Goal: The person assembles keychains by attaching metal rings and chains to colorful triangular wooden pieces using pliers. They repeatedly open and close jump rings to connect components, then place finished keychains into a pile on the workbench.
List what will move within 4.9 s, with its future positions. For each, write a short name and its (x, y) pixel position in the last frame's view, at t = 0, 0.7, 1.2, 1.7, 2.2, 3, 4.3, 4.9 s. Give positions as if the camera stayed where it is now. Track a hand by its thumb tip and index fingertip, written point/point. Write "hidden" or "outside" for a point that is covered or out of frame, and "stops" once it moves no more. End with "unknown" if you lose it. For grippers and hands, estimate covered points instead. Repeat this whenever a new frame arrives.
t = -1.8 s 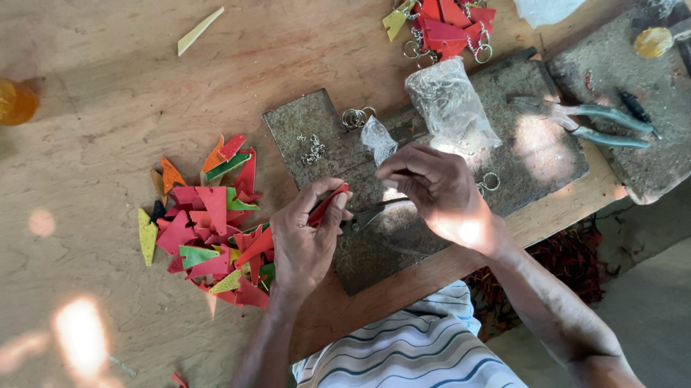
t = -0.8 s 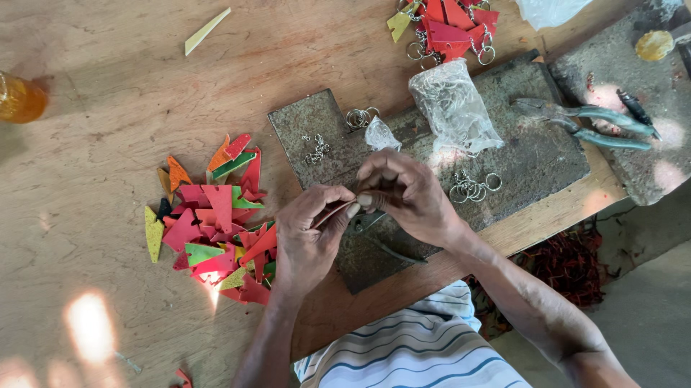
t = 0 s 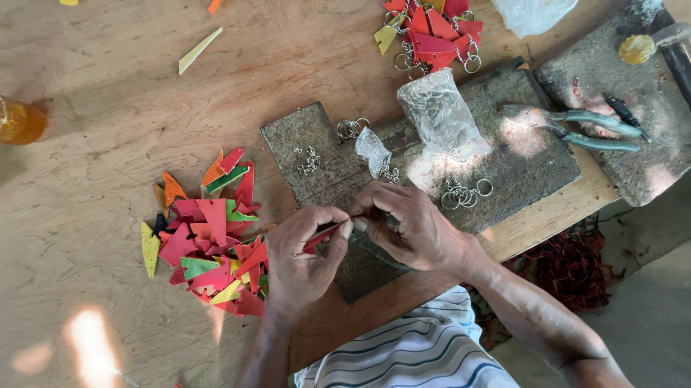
pile of finished keychains: (432, 34) (432, 34) (427, 6) (402, 46) (331, 64) (329, 46) (321, 48) (321, 48)
clear bag of key rings: (441, 116) (441, 116) (441, 116) (441, 116) (441, 116) (441, 116) (473, 46) (469, 25)
small bunch of metal rings: (352, 128) (352, 128) (352, 128) (352, 128) (352, 128) (350, 113) (381, 85) (426, 63)
left hand: (348, 225)/(343, 222) (366, 214)/(369, 195) (425, 56)/(443, 38) (413, 2)/outside (334, 24)/(351, 5) (319, 38)/(327, 33) (341, 174)/(348, 157) (327, 173)/(338, 154)
right hand: (362, 225)/(360, 213) (400, 212)/(388, 195) (460, 77)/(478, 9) (419, 57)/outside (356, 68)/outside (346, 120)/(352, 109) (381, 91)/(370, 66) (382, 91)/(374, 67)

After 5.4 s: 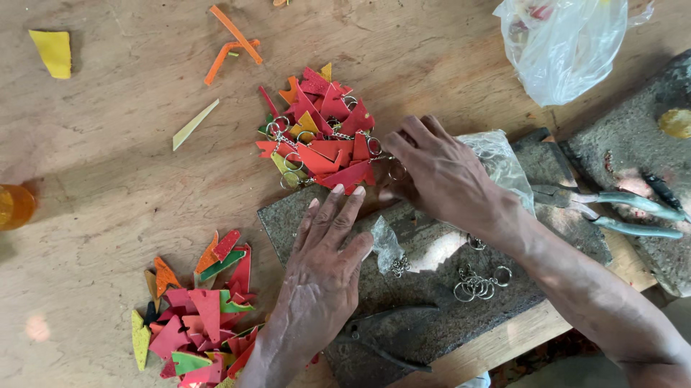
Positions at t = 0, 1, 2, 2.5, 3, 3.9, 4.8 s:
pile of finished keychains: (321, 131) (318, 140) (325, 155) (319, 147) (332, 198) stops
left hand: (358, 254)/(368, 240) (291, 190)/(290, 183) (312, 276)/(325, 255) (326, 292)/(335, 278) (343, 308)/(345, 297) (349, 331)/(345, 326) (370, 338)/(371, 335)
right hand: (390, 176)/(385, 155) (374, 180)/(305, 80) (414, 171)/(402, 180) (352, 213)/(322, 205) (395, 272)/(368, 247) (378, 336)/(371, 327) (451, 304)/(441, 300)

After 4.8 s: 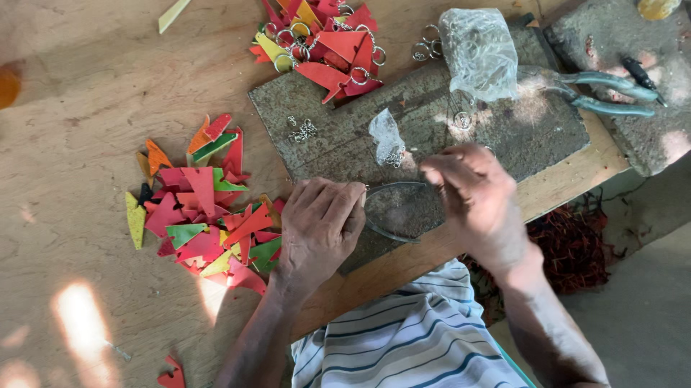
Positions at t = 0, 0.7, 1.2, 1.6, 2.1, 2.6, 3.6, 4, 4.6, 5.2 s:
key ring with short chain: hidden (383, 184) (363, 176) (360, 175) (363, 171) (361, 172) (359, 170) (359, 172) (342, 179) hidden
left hand: (359, 199)/(360, 189) (356, 199)/(355, 190) (352, 200)/(350, 187) (352, 200)/(347, 189) (349, 198)/(345, 186) (348, 196)/(343, 184) (347, 192)/(341, 183) (345, 191)/(337, 180) (340, 190)/(335, 171) (354, 193)/(345, 179)
right hand: (434, 175)/(425, 164) (389, 178)/(387, 169) (366, 170)/(365, 161) (363, 168)/(363, 158) (367, 162)/(365, 153) (366, 165)/(364, 156) (363, 164)/(362, 153) (368, 168)/(364, 155) (347, 181)/(352, 172) (358, 184)/(361, 177)

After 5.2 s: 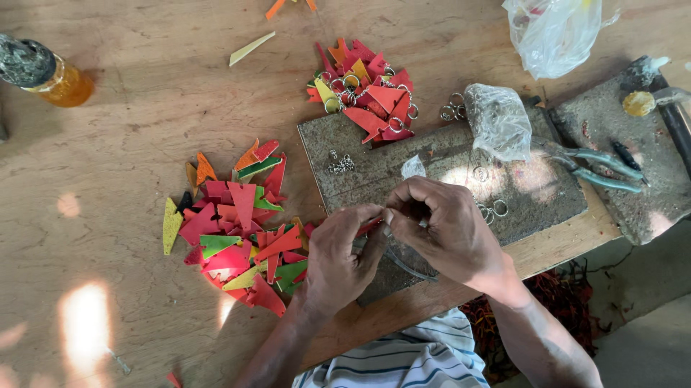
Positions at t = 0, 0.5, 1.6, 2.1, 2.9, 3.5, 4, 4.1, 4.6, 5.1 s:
red triangular piece: (368, 227) (364, 228) hidden hidden (353, 227) hidden hidden hidden hidden hidden
dark metal pliers: (399, 257) (401, 240) (413, 223) (411, 232) (404, 222) (414, 212) (412, 213) (412, 215) (426, 217) (430, 215)
left hand: (386, 227)/(382, 213) (379, 230)/(380, 214) (365, 220)/(362, 202) (371, 226)/(366, 207) (365, 222)/(359, 208) (373, 231)/(371, 197) (370, 227)/(372, 202) (372, 224)/(372, 204) (383, 226)/(381, 204) (377, 238)/(380, 208)
right hand: (395, 219)/(397, 213) (396, 237)/(402, 214) (416, 242)/(413, 232) (411, 244)/(404, 220) (418, 232)/(407, 209) (434, 215)/(420, 201) (427, 228)/(423, 206) (434, 230)/(428, 209) (470, 238)/(454, 218) (457, 228)/(442, 202)

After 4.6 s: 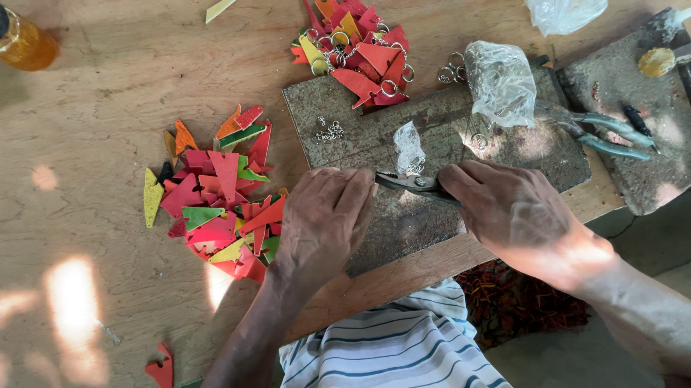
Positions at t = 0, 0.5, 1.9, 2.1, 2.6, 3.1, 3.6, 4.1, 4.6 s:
left hand: (373, 195)/(370, 171) (365, 207)/(369, 174) (373, 197)/(372, 161) (371, 197)/(372, 177) (367, 190)/(366, 162) (374, 195)/(373, 178) (374, 200)/(373, 184) (372, 186)/(378, 163) (372, 192)/(375, 163)
right hand: (465, 208)/(449, 186) (452, 197)/(436, 169) (444, 205)/(428, 183) (443, 201)/(426, 178) (440, 195)/(429, 166) (433, 189)/(427, 167) (429, 177)/(430, 168) (445, 194)/(438, 168) (442, 192)/(433, 167)

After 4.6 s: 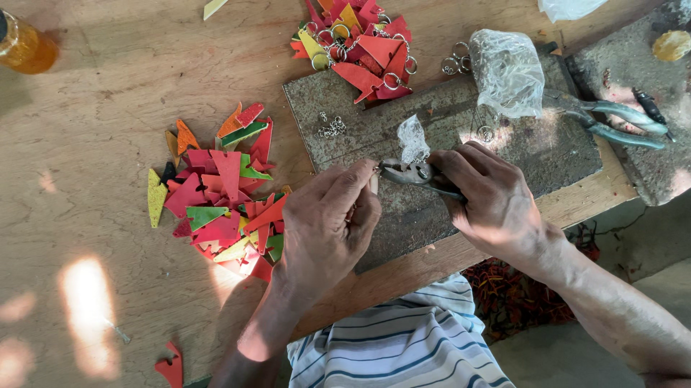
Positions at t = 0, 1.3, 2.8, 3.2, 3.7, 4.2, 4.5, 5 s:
dark metal pliers: (421, 178) (441, 169) (405, 187) (425, 166) (424, 180) (414, 167) (403, 161) (376, 173)
key ring with short chain: hidden (377, 207) hidden (362, 218) (374, 220) (382, 199) (386, 188) (388, 189)
left hand: (372, 189)/(375, 160) (377, 188)/(384, 171) (368, 191)/(354, 205) (370, 200)/(377, 193) (380, 199)/(388, 189) (378, 214)/(383, 175) (376, 215)/(384, 178) (387, 225)/(385, 198)
right hand: (446, 187)/(437, 162) (411, 187)/(420, 185) (438, 198)/(425, 181) (451, 158)/(442, 147) (398, 205)/(409, 196) (395, 194)/(398, 184) (405, 193)/(401, 186) (405, 198)/(408, 193)

